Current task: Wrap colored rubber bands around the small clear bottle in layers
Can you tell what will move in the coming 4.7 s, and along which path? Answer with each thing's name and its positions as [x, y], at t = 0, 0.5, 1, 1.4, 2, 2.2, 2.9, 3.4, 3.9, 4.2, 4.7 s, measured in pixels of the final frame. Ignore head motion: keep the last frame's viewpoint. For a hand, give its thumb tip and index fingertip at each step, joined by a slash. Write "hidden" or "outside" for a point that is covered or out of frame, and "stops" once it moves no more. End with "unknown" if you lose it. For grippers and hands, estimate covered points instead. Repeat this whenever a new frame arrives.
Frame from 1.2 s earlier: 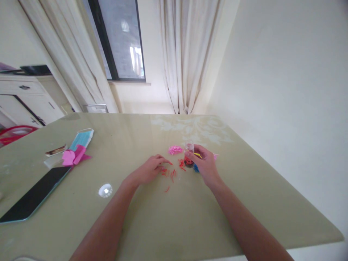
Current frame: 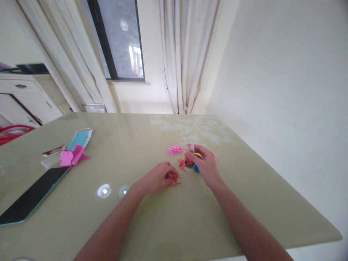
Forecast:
small clear bottle: [190, 155] [191, 154] [192, 154] [191, 153] [193, 153] [189, 155] [183, 159] [185, 159] [198, 149] [196, 149] [188, 154]
red rubber bands: [173, 177] [174, 180] [176, 179] [176, 181] [181, 177] [175, 165] [176, 159] [182, 157] [182, 165] [178, 161] [172, 153]
left hand: [174, 183]/[178, 179] [171, 189]/[181, 181] [174, 182]/[180, 176] [177, 190]/[178, 179] [176, 178]/[179, 181] [173, 165]/[174, 169] [174, 159]/[178, 160] [172, 158]/[178, 156] [181, 167]/[182, 160] [184, 169]/[186, 168] [172, 153]/[172, 153]
right hand: [186, 152]/[186, 147] [187, 152]/[189, 145] [187, 152]/[188, 145] [187, 152]/[189, 145] [187, 155]/[187, 146] [184, 157]/[184, 149] [178, 165]/[177, 154] [177, 163]/[178, 152] [194, 146]/[198, 142] [192, 147]/[196, 142] [182, 157]/[184, 149]

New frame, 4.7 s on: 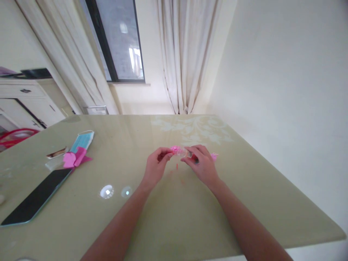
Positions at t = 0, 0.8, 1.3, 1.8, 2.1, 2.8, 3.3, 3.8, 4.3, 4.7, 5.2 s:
red rubber bands: [172, 153] [177, 157] [179, 155] [184, 156] [189, 153] [191, 152] [191, 152] [193, 151] [187, 156] [183, 159] [181, 159]
left hand: [172, 153]/[172, 153] [175, 159]/[179, 158] [174, 159]/[182, 157] [171, 157]/[178, 153] [173, 173]/[174, 163] [175, 166]/[179, 167] [181, 170]/[183, 173] [182, 178]/[182, 182] [171, 154]/[173, 155] [172, 161]/[179, 157] [184, 166]/[180, 149]
right hand: [182, 157]/[184, 149] [179, 162]/[179, 153] [180, 159]/[181, 151] [179, 160]/[181, 152] [185, 153]/[188, 146] [187, 151]/[190, 145] [188, 151]/[191, 145] [189, 151]/[192, 144] [180, 158]/[182, 149] [177, 163]/[177, 154] [184, 154]/[184, 149]

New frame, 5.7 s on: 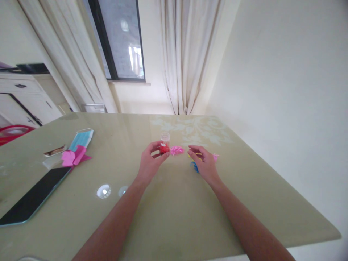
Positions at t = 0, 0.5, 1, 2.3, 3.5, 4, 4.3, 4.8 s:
small clear bottle: [165, 144] [161, 146] [160, 147] [159, 150] [161, 147] [158, 149] [158, 150] [161, 150]
red rubber bands: [164, 148] [161, 149] [159, 149] [158, 151] [160, 150] [156, 150] stops
pink rubber bands: [177, 151] [175, 150] [176, 151] [173, 148] [175, 150] [171, 149] [175, 145] [166, 147]
left hand: [169, 151]/[163, 144] [166, 151]/[160, 145] [162, 153]/[159, 146] [157, 154]/[161, 146] [163, 152]/[159, 145] [157, 153]/[157, 146] stops
right hand: [189, 151]/[188, 147] [179, 149]/[175, 148] [177, 148]/[175, 149] [172, 145]/[170, 146] [174, 151]/[172, 147] [174, 151]/[172, 152] [173, 141]/[171, 142] [172, 143]/[170, 145]

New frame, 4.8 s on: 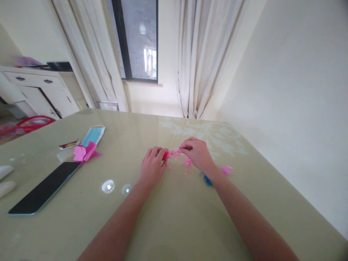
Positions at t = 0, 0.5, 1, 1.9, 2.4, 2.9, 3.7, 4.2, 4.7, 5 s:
small clear bottle: [169, 154] [168, 155] [168, 155] [172, 155] [173, 156] [172, 155] [166, 149] stops
pink rubber bands: [176, 153] [173, 151] [173, 151] [177, 154] [177, 153] [178, 152] [167, 145] stops
left hand: [164, 159]/[168, 152] [169, 159]/[168, 151] [167, 159]/[168, 151] [167, 161]/[172, 153] [168, 162]/[172, 153] [169, 161]/[172, 152] [168, 155]/[164, 146] stops
right hand: [181, 149]/[179, 150] [189, 146]/[185, 143] [192, 160]/[189, 161] [185, 151]/[183, 152] [183, 150]/[182, 153] [184, 149]/[184, 150] [194, 166]/[188, 160] [186, 157]/[183, 159] [181, 160]/[176, 160] [184, 165]/[179, 164]

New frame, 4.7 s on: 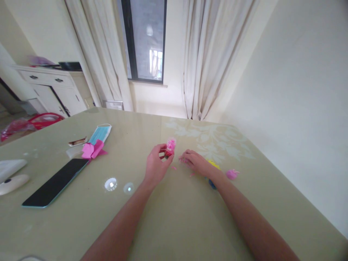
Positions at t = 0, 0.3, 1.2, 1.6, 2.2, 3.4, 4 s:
small clear bottle: [170, 149] [170, 148] [175, 155] [176, 155] [177, 155] [167, 149] [169, 151]
pink rubber bands: [171, 145] [171, 145] [178, 154] [179, 154] [180, 154] [170, 145] [172, 148]
left hand: [173, 154]/[168, 146] [173, 154]/[168, 146] [170, 160]/[174, 153] [170, 161]/[174, 153] [173, 162]/[176, 154] [167, 155]/[166, 147] [166, 156]/[167, 148]
right hand: [185, 161]/[180, 161] [188, 166]/[183, 166] [186, 152]/[185, 153] [186, 152]/[184, 155] [188, 151]/[188, 149] [181, 166]/[180, 166] [184, 146]/[184, 147]

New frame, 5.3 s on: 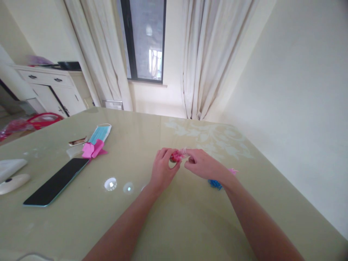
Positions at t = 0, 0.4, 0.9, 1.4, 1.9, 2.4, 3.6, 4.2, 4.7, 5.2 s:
small clear bottle: [177, 156] [181, 155] [207, 170] [229, 163] [230, 164] [208, 170] [200, 173] stops
red rubber bands: [174, 157] [178, 158] [202, 175] hidden hidden hidden hidden hidden hidden hidden
pink rubber bands: [178, 156] [181, 156] [205, 172] [226, 167] [226, 167] [209, 177] hidden [204, 176] [203, 179] [203, 179]
blue rubber bands: [215, 184] [215, 184] [215, 184] [215, 181] [211, 178] [191, 175] stops
left hand: [177, 159]/[178, 151] [183, 161]/[182, 152] [203, 181]/[202, 169] [214, 188]/[213, 178] [204, 174]/[207, 173] [183, 168]/[184, 168] [188, 170]/[196, 172] [191, 167]/[191, 168] [189, 172]/[194, 171] [185, 168]/[192, 162]
right hand: [190, 162]/[180, 159] [191, 159]/[185, 159] [204, 165]/[204, 161] [228, 153]/[228, 151] [227, 154]/[226, 151] [203, 165]/[201, 160] [193, 175]/[193, 163] [193, 176]/[193, 163] [189, 179]/[191, 166] [191, 175]/[192, 166]

